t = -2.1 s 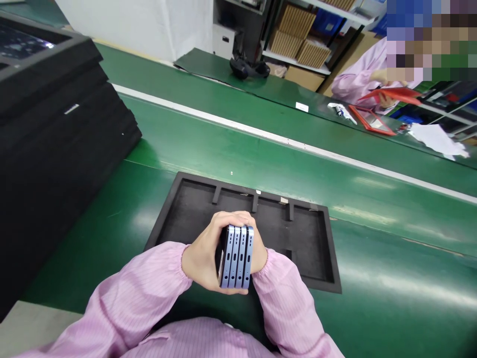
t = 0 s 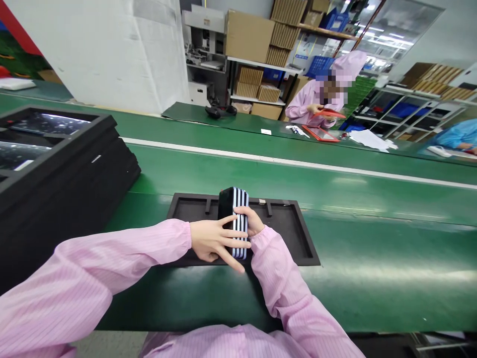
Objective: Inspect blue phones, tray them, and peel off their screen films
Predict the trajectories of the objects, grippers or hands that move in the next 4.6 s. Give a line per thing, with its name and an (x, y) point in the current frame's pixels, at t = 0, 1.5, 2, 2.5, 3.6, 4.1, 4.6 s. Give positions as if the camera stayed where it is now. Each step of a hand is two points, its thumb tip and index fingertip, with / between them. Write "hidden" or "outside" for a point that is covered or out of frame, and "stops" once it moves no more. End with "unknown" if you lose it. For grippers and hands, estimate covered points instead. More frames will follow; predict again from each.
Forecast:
blue phone: (230, 221) (214, 227) stops
blue phone: (238, 223) (219, 226) (219, 227) stops
blue phone: (242, 224) (224, 227) (225, 227) stops
blue phone: (246, 225) (229, 226) (230, 227) (231, 228) stops
left hand: (217, 254)/(237, 270) (216, 209)/(223, 195) (216, 210)/(223, 195) (218, 220)/(223, 196) (221, 212)/(226, 198) (227, 211)/(226, 199) (221, 219)/(225, 198)
right hand: (232, 210)/(229, 206) (228, 211)/(230, 196) (228, 215)/(230, 196) (230, 220)/(230, 196) (228, 210)/(232, 198) (233, 210)/(232, 198) (231, 216)/(232, 197)

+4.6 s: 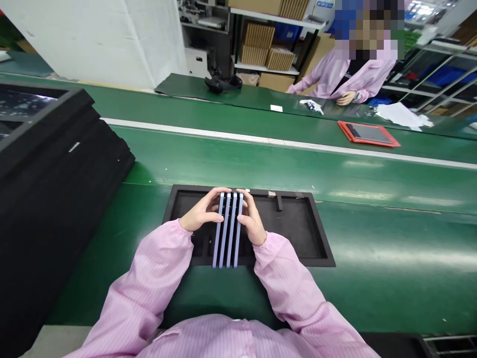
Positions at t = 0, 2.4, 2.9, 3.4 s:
blue phone: (218, 231) (213, 244) (211, 238) (214, 251)
blue phone: (225, 231) (222, 244) (219, 238) (223, 251)
blue phone: (232, 231) (230, 243) (227, 238) (231, 251)
blue phone: (238, 231) (238, 243) (236, 239) (240, 251)
left hand: (225, 219)/(229, 193) (232, 275)/(222, 215) (232, 269)/(221, 211) (235, 285)/(226, 223)
right hand: (237, 215)/(237, 191) (212, 257)/(224, 215) (214, 261)/(229, 212) (210, 262)/(224, 221)

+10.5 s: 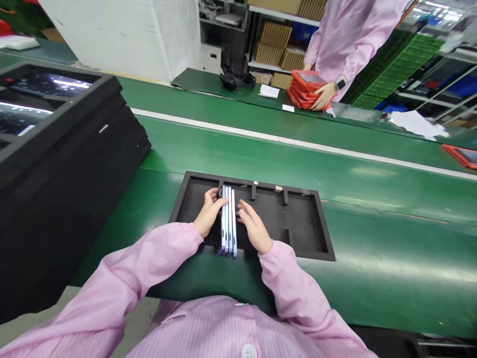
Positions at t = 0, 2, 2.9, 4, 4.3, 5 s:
blue phone: (223, 220) (226, 210) (225, 214) (227, 230) (228, 233) (219, 227)
blue phone: (227, 220) (231, 210) (229, 214) (234, 230) (234, 233) (224, 227)
blue phone: (230, 221) (236, 210) (235, 214) (240, 230) (241, 233) (231, 229)
blue phone: (234, 223) (241, 210) (240, 214) (246, 231) (248, 233) (236, 231)
right hand: (239, 212)/(237, 201) (237, 194)/(241, 180) (228, 212)/(241, 179) (227, 246)/(239, 202) (230, 248)/(240, 204) (222, 245)/(237, 198)

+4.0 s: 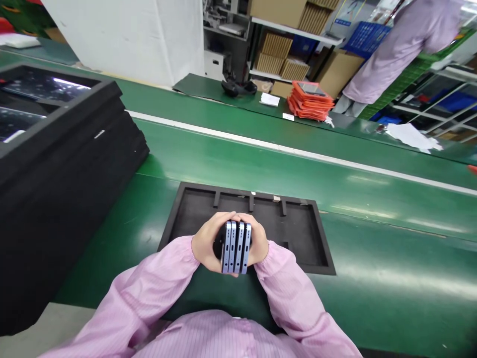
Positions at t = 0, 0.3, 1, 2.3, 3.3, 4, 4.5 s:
blue phone: (226, 248) (227, 251) (217, 244) (226, 223) (195, 220) (186, 223) (187, 224)
blue phone: (233, 248) (233, 251) (222, 244) (239, 225) (232, 220) (218, 225) (226, 225)
blue phone: (239, 248) (241, 251) (229, 247) (248, 227) (236, 221) (228, 226) (229, 224)
blue phone: (246, 249) (247, 252) (235, 249) (252, 227) (243, 214) (234, 227) (237, 220)
left hand: (238, 280)/(235, 214) (240, 276)/(239, 220) (238, 281)/(218, 217) (220, 246)/(236, 261) (196, 250)/(195, 229) (175, 249)/(182, 226) (177, 247)/(183, 227)
right hand: (224, 263)/(239, 217) (228, 266)/(240, 220) (220, 262)/(237, 214) (238, 223)/(234, 228) (225, 222)/(250, 199) (217, 227)/(222, 218) (222, 230)/(247, 203)

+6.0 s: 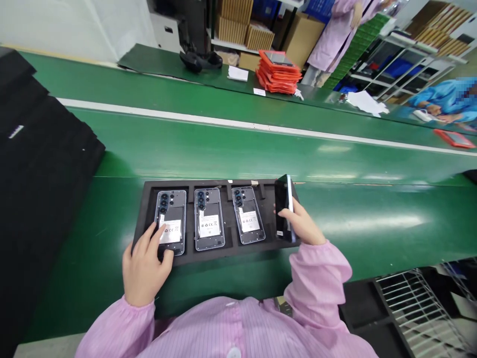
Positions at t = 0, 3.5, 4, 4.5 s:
black foam tray: (222, 219) (211, 213) (207, 211) (151, 195)
left hand: (163, 245)/(164, 226) (125, 207)/(130, 184) (123, 210)/(129, 186) (131, 204)/(132, 190)
right hand: (280, 211)/(276, 200) (295, 203)/(297, 203) (294, 199)/(295, 205) (224, 205)/(227, 184)

